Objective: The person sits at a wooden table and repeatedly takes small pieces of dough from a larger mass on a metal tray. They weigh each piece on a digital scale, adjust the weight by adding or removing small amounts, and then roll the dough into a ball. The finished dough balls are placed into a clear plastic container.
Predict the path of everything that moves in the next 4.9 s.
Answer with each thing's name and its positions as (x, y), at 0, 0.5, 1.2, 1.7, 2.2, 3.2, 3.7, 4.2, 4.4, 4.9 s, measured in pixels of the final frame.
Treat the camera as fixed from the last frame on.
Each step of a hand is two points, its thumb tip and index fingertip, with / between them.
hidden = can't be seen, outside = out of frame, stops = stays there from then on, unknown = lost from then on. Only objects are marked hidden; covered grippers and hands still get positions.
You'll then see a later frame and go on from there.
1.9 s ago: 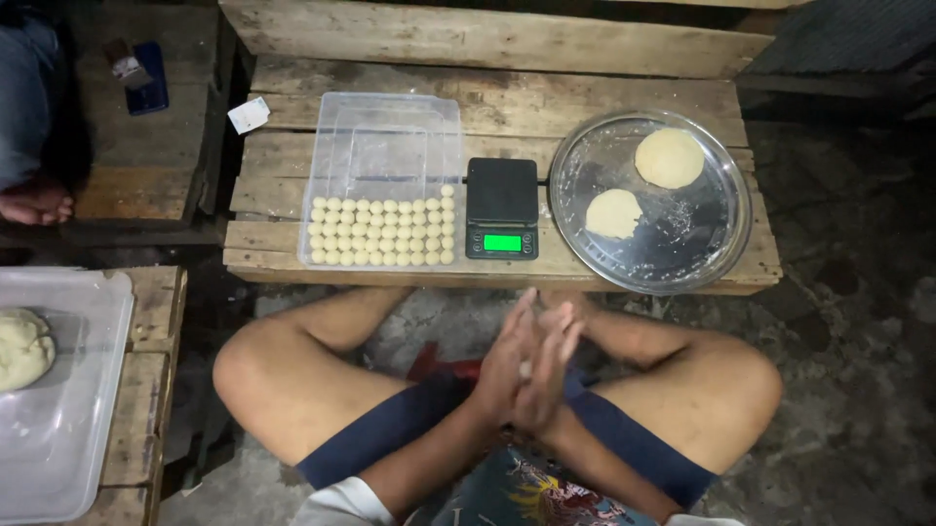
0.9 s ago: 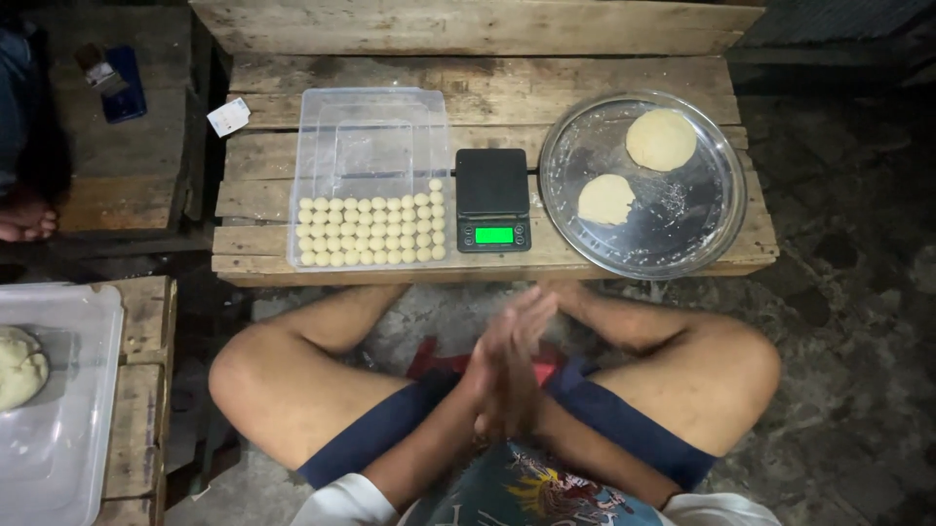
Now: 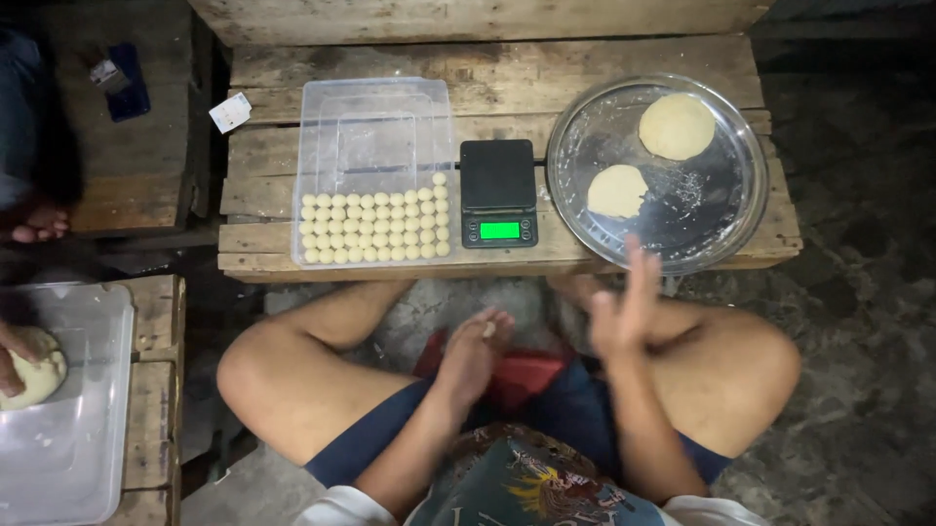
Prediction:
small round dough ball: (488, 330) (403, 264) (421, 170) hidden hidden (441, 181) stops
left hand: (491, 322)/(498, 311) (383, 253)/(411, 245) (428, 173)/(424, 172) (435, 172)/(430, 177) (442, 178)/(430, 181) (506, 239)/(514, 194) (615, 313)/(614, 300) (640, 290)/(637, 235) (642, 294)/(638, 233) (607, 232)/(627, 185)
right hand: (599, 311)/(633, 252) (776, 274)/(795, 256) (691, 264)/(705, 242) (660, 271)/(670, 245) (642, 273)/(652, 248) (683, 257)/(699, 228) (638, 202)/(656, 205) (623, 214)/(642, 208) (624, 207)/(648, 202) (639, 212)/(636, 195)

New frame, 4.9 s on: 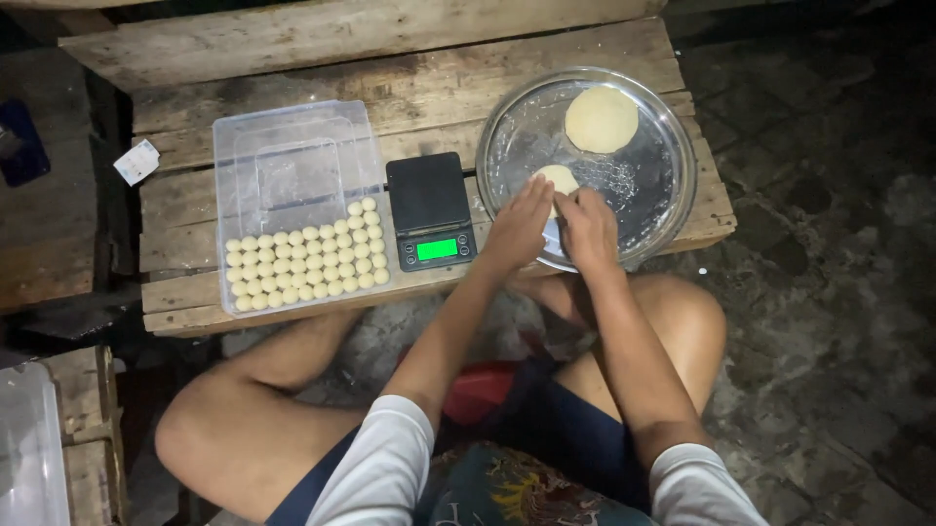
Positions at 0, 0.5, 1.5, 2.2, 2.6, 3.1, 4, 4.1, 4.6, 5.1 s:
small portion of dough: hidden hidden (564, 223) (519, 218) (460, 216) (430, 198) stops
tiny scrap of dough: hidden hidden hidden hidden hidden hidden hidden hidden (580, 211) (517, 243)
left hand: (540, 232)/(552, 183) (547, 236)/(557, 190) (551, 240)/(542, 212) (503, 236)/(509, 222) (463, 218)/(459, 210) (423, 203)/(427, 185) (538, 243)/(551, 202) (543, 243)/(557, 203) (543, 242)/(554, 200) (520, 246)/(528, 241)
right hand: (565, 210)/(558, 194) (560, 220)/(560, 217) (599, 221)/(602, 191) (534, 232)/(547, 193) (549, 230)/(587, 180) (565, 216)/(582, 185) (552, 219)/(556, 209) (560, 213)/(560, 213) (582, 225)/(577, 218) (536, 254)/(514, 240)

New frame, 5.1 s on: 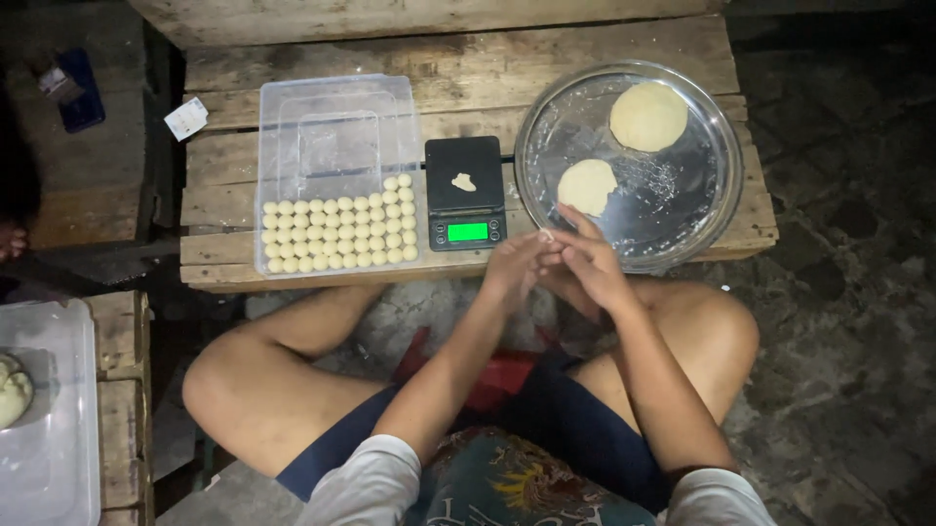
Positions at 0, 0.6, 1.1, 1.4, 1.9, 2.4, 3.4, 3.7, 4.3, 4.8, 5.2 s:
tiny scrap of dough: (547, 235) (498, 204) (457, 178) hidden hidden hidden hidden hidden hidden hidden hidden
left hand: (549, 238)/(558, 235) (456, 179)/(451, 179) (462, 195)/(453, 180) (488, 299)/(479, 314) (490, 354)/(496, 346) (493, 348)/(494, 346) (490, 351)/(484, 350) (483, 350)/(488, 344) (480, 350)/(489, 342) (488, 349)/(487, 345) (481, 346)/(485, 343)
right hand: (568, 246)/(546, 231) (583, 223)/(633, 176) (574, 230)/(611, 179) (589, 218)/(606, 192) (588, 210)/(590, 203) (598, 205)/(597, 206) (487, 176)/(485, 179) (449, 182)/(454, 185) (490, 162)/(494, 161) (577, 214)/(582, 202) (584, 211)/(589, 207)

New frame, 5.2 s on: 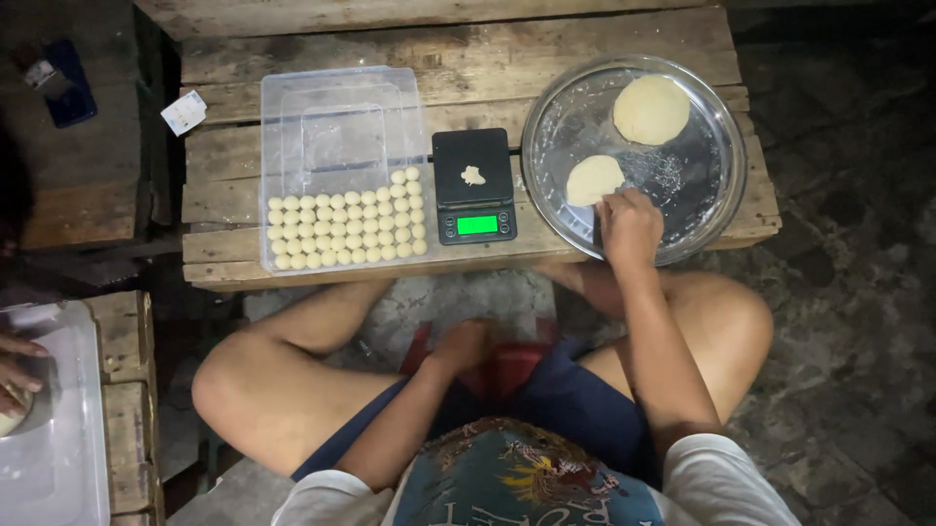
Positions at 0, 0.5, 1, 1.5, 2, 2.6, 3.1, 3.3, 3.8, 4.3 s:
right hand: (599, 204)/(604, 200) (620, 192)/(618, 198) (520, 182)/(514, 180) (477, 167)/(494, 177) (584, 212)/(591, 190) (592, 206)/(598, 206) (632, 192)/(623, 201) (600, 189)/(589, 188) (476, 178)/(482, 180) (600, 199)/(602, 187)

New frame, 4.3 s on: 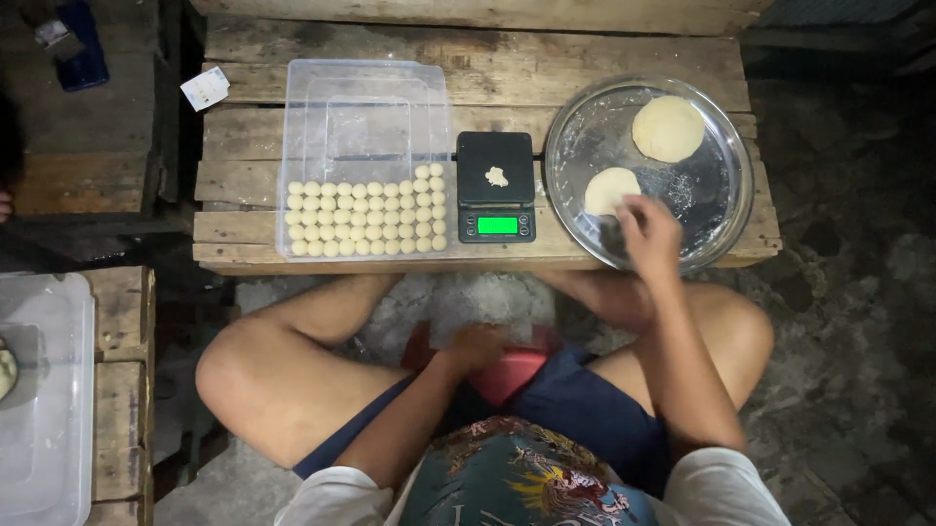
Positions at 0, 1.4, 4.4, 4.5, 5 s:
left hand: (502, 350)/(498, 342) (502, 254)/(501, 261) (616, 436)/(620, 307) (632, 464)/(656, 328) (550, 403)/(594, 292)
right hand: (623, 209)/(626, 198) (628, 236)/(641, 246) (578, 447)/(595, 316) (534, 405)/(551, 294) (565, 403)/(572, 360)

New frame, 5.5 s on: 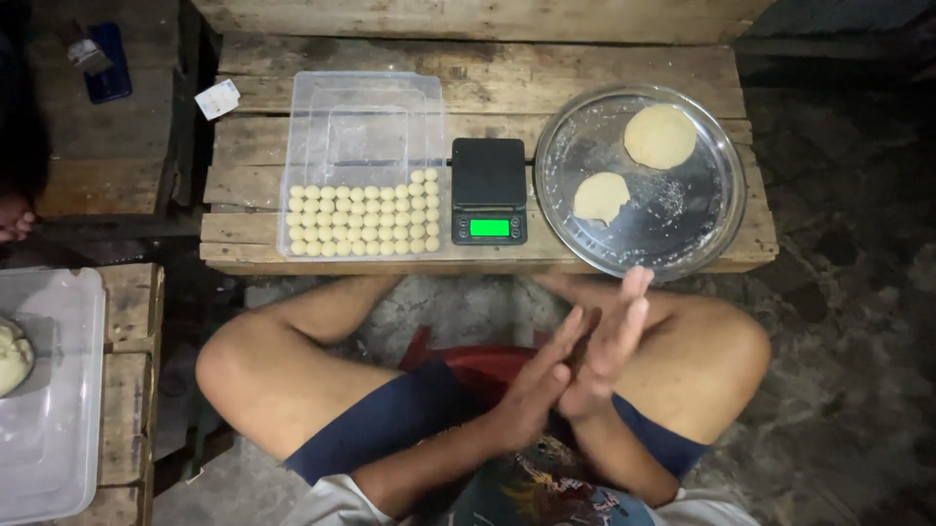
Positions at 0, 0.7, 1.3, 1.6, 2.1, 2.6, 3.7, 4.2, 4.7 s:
small portion of dough: hidden hidden hidden (460, 332) (360, 173) (395, 175) hidden (405, 179) (405, 179)
left hand: (566, 365)/(572, 314) (523, 330)/(532, 295) (522, 329)/(523, 309) (466, 313)/(469, 310) (376, 172)/(362, 172) (404, 174)/(392, 184) (457, 219)/(437, 178) (596, 296)/(602, 264) (589, 270)/(592, 257)
right hand: (623, 289)/(634, 281) (538, 351)/(589, 276) (519, 335)/(538, 295) (529, 343)/(573, 264) (802, 288)/(842, 290) (809, 302)/(840, 288) (689, 240)/(718, 224) (583, 195)/(595, 164) (595, 189)/(614, 178)

